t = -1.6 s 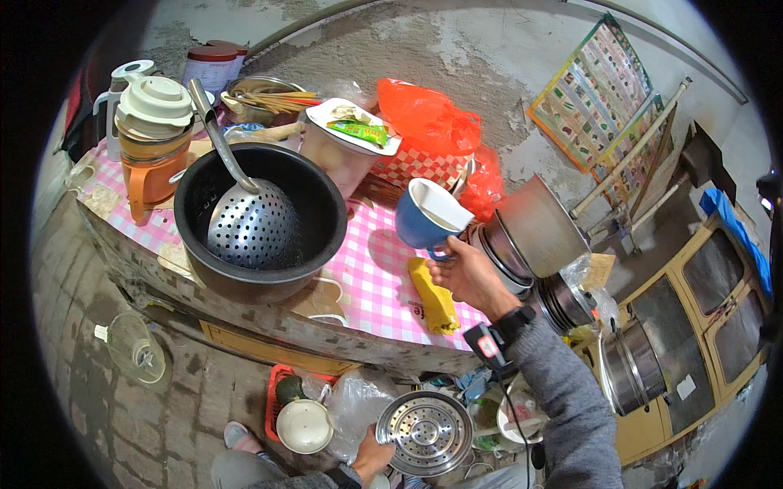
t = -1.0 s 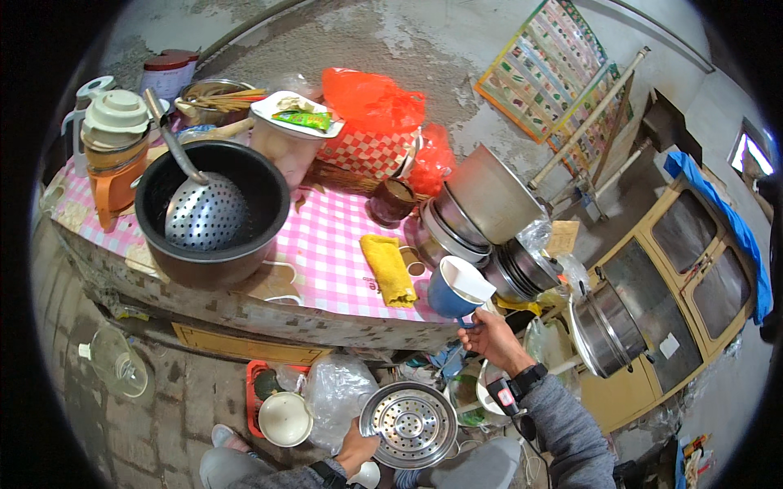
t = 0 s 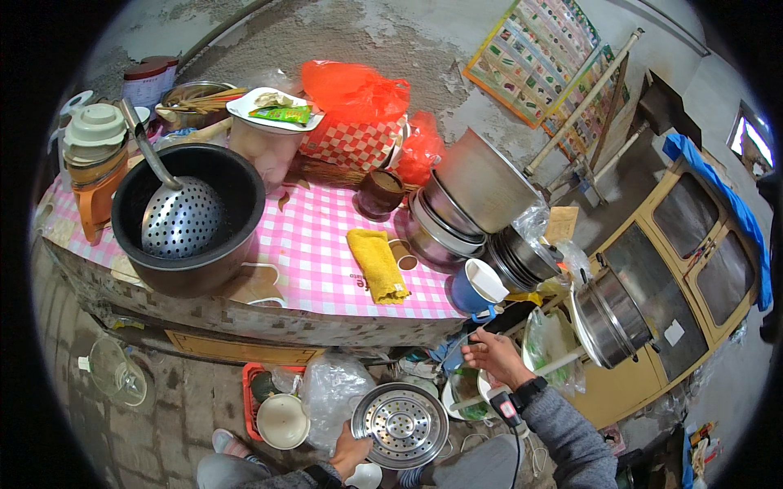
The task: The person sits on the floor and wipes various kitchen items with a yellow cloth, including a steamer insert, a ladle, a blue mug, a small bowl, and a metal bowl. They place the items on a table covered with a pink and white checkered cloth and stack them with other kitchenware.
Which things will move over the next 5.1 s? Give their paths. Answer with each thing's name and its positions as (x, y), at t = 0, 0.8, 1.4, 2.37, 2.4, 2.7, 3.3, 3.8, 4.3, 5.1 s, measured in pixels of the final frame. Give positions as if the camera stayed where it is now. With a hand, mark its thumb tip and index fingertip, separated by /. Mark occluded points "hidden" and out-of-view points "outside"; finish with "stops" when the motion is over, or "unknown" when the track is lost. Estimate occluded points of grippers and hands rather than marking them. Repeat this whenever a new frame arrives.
yellow cloth: (377, 265) (367, 257) (334, 235) (318, 215) (317, 210) (313, 205) (323, 265) (312, 216) (311, 271) (359, 262)
perforated steel steamer insert: (400, 425) (402, 413) (398, 412) (391, 415) (390, 414) (390, 412) (404, 419) stops
left hand: (369, 442)/(360, 422) (370, 433)/(356, 415) (369, 426)/(362, 418) (363, 429)/(349, 418) (362, 430)/(345, 417) (359, 429)/(339, 415) (375, 434)/(366, 423) (375, 432)/(355, 418) stops
right hand: (480, 327)/(472, 337) (359, 254)/(364, 248) (327, 238)/(324, 236) (314, 210)/(314, 210) (313, 201)/(315, 202) (304, 196)/(308, 193) (324, 272)/(307, 253) (306, 214)/(302, 206) (294, 257)/(273, 237) (352, 257)/(343, 245)

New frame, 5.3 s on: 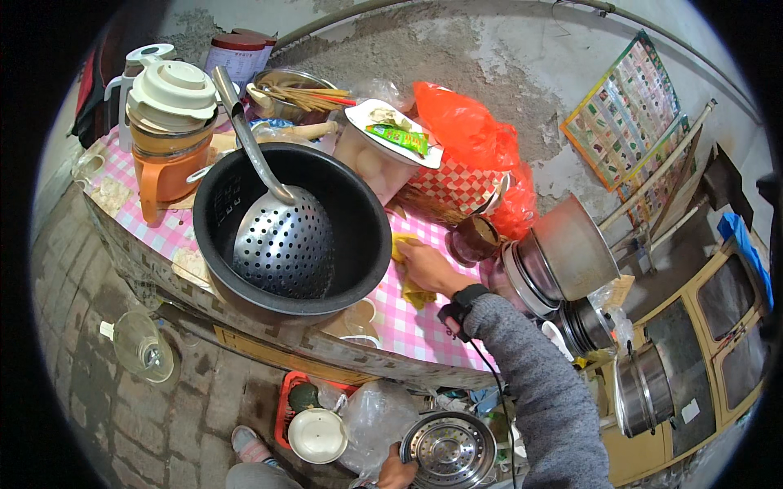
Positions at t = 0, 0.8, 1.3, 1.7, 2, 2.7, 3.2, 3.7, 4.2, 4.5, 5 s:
blue mug: (554, 337) (554, 337) (554, 337) (554, 337) (554, 337) (554, 337) (554, 337) (554, 337) (549, 350) (546, 349) (551, 354)
yellow cloth: (409, 269) (376, 338) (386, 322) (393, 263) (424, 244) (463, 360) (460, 308) (476, 330) (487, 342) stops
perforated steel steamer insert: (449, 451) (454, 449) (452, 448) (443, 444) (434, 443) (433, 436) (435, 436) (425, 432) stops
left hand: (417, 464)/(400, 445) (420, 463)/(404, 444) (418, 460)/(409, 444) (406, 454)/(395, 440) (396, 454)/(399, 445) (401, 452)/(390, 433) (403, 455)/(396, 435) (394, 456)/(388, 431) stops
right hand: (399, 266)/(397, 254) (403, 348)/(372, 336) (392, 324)/(375, 297) (385, 249)/(383, 239) (422, 239)/(426, 235) (476, 366)/(456, 348) (456, 310)/(449, 294) (473, 338)/(472, 325) (549, 384)/(548, 379) (546, 365)/(535, 375) (544, 373)/(537, 385)

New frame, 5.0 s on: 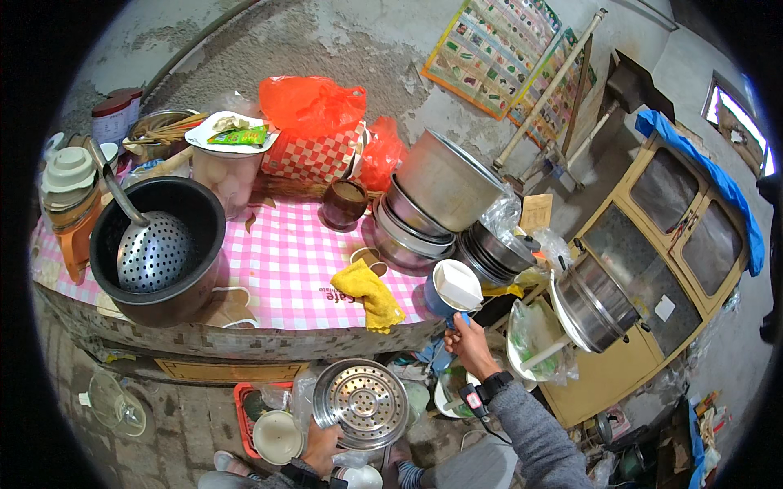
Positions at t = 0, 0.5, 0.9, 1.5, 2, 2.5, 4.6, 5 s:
blue mug: (450, 291) (434, 292) (336, 224) (287, 200) stops
small white plastic box: (459, 286) (444, 287) (347, 210) (295, 187) (297, 189) (305, 180) (149, 375) (284, 223)
perforated steel steamer insert: (361, 403) (359, 408) (362, 407) (359, 403) (370, 405) (372, 402) (373, 408) (378, 405)
left hand: (340, 434)/(329, 412) (336, 437)/(331, 420) (342, 437)/(334, 417) (327, 433)/(331, 424) (348, 431)/(352, 425) (349, 432)/(339, 416) (354, 418)/(341, 406) (355, 433)/(341, 416)
right hand: (458, 312)/(457, 327) (458, 317)/(455, 332) (361, 233)/(361, 254) (301, 206)/(300, 223) (307, 198)/(315, 186) (323, 203)/(331, 198) (186, 343)/(184, 375) (330, 224)/(321, 247)

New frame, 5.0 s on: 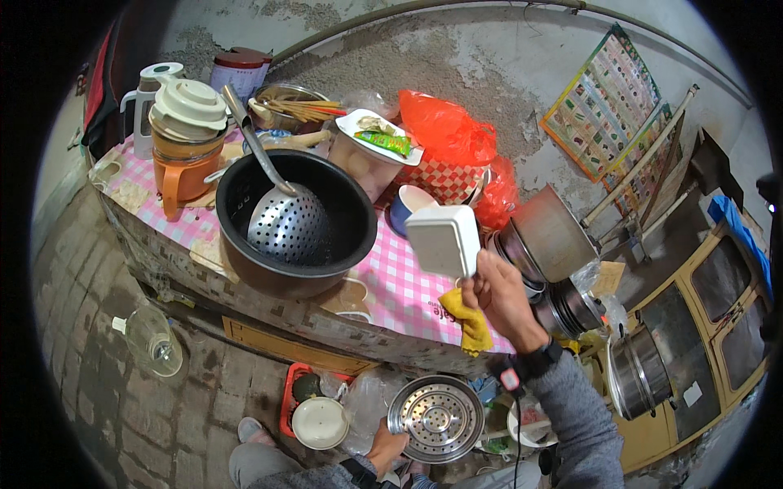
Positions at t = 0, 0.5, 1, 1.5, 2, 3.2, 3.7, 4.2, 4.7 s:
small white plastic box: (442, 241) (418, 201) stops
yellow cloth: (467, 319) (467, 319) (467, 319) (448, 273) (446, 289) (488, 318) stops
perforated steel steamer insert: (436, 418) (427, 415) (427, 418) (423, 419) (429, 423) (439, 315) (415, 245) (398, 245) (415, 249)
left hand: (407, 438)/(395, 419) (399, 437)/(409, 431) (398, 440)/(388, 422) (395, 440)/(384, 422) (399, 444)/(391, 427) (397, 354)/(397, 346) (380, 275)/(379, 269) (364, 256)/(363, 256) (393, 256)/(366, 271)
right hand: (478, 253)/(463, 270) (433, 208)/(435, 212) (469, 302)/(469, 280) (444, 272)/(449, 267) (438, 292)/(436, 276) (476, 321)/(476, 306) stops

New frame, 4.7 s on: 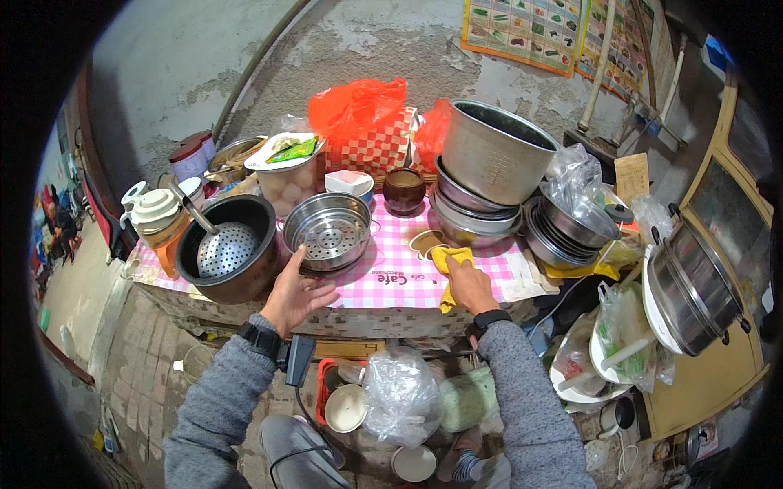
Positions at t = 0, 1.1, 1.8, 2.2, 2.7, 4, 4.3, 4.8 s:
yellow cloth: (449, 271) (446, 272) (445, 272) (457, 276) (460, 271) (469, 270) (459, 268) (416, 220)
small brown ceramic bowl: (404, 191) (402, 187) (399, 200) (418, 260) (410, 349) (392, 389) (402, 383) (419, 383)
left hand: (301, 245)/(311, 263) (396, 185)/(385, 205) (392, 206)/(390, 205) (401, 275)/(398, 252) (396, 365)/(387, 329) (377, 397)/(377, 366) (387, 387)/(386, 365) (399, 387)/(398, 367)
right hand: (450, 274)/(450, 261) (452, 279)/(449, 264) (451, 277)/(448, 262) (455, 276)/(451, 262) (457, 273)/(458, 258) (461, 273)/(464, 257) (449, 268)/(455, 260) (410, 220)/(414, 219)

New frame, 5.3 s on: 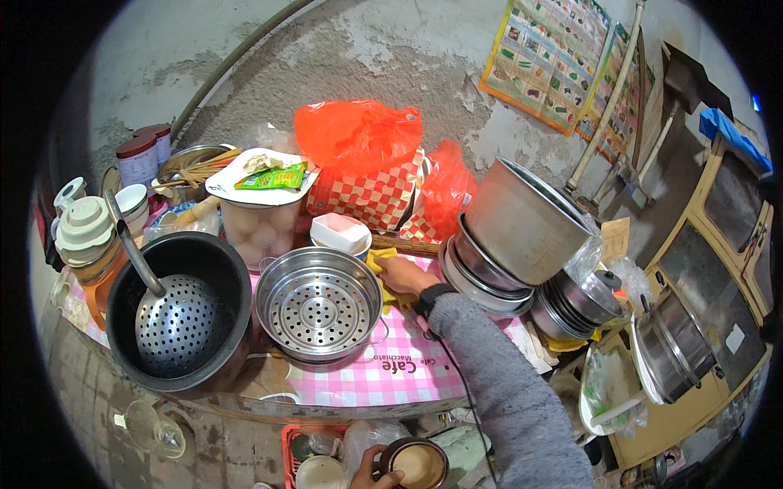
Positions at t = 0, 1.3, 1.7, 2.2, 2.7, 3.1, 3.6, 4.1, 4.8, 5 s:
yellow cloth: (385, 273) (402, 296) (394, 276) (410, 324) (417, 331) stops
long dark brown brush: (405, 244) (405, 244) (405, 244) (405, 244) (393, 239) (392, 247) (390, 236) (365, 208) (374, 188) (397, 181)
left hand: (394, 473)/(383, 446) (400, 469)/(391, 445) (407, 465)/(390, 446) (410, 464)/(391, 445) (395, 464)/(386, 441) (399, 463)/(385, 440) (399, 461)/(387, 440) (402, 460)/(389, 438) (411, 461)/(389, 443) (412, 461)/(388, 443)
right hand: (382, 276)/(378, 270) (404, 309)/(408, 295) (393, 287)/(399, 281) (402, 320)/(415, 315) (403, 254)/(406, 249) (407, 248)/(409, 244) (402, 240)/(400, 236) (384, 221)/(388, 210) (393, 212)/(396, 194) (402, 197)/(402, 180)

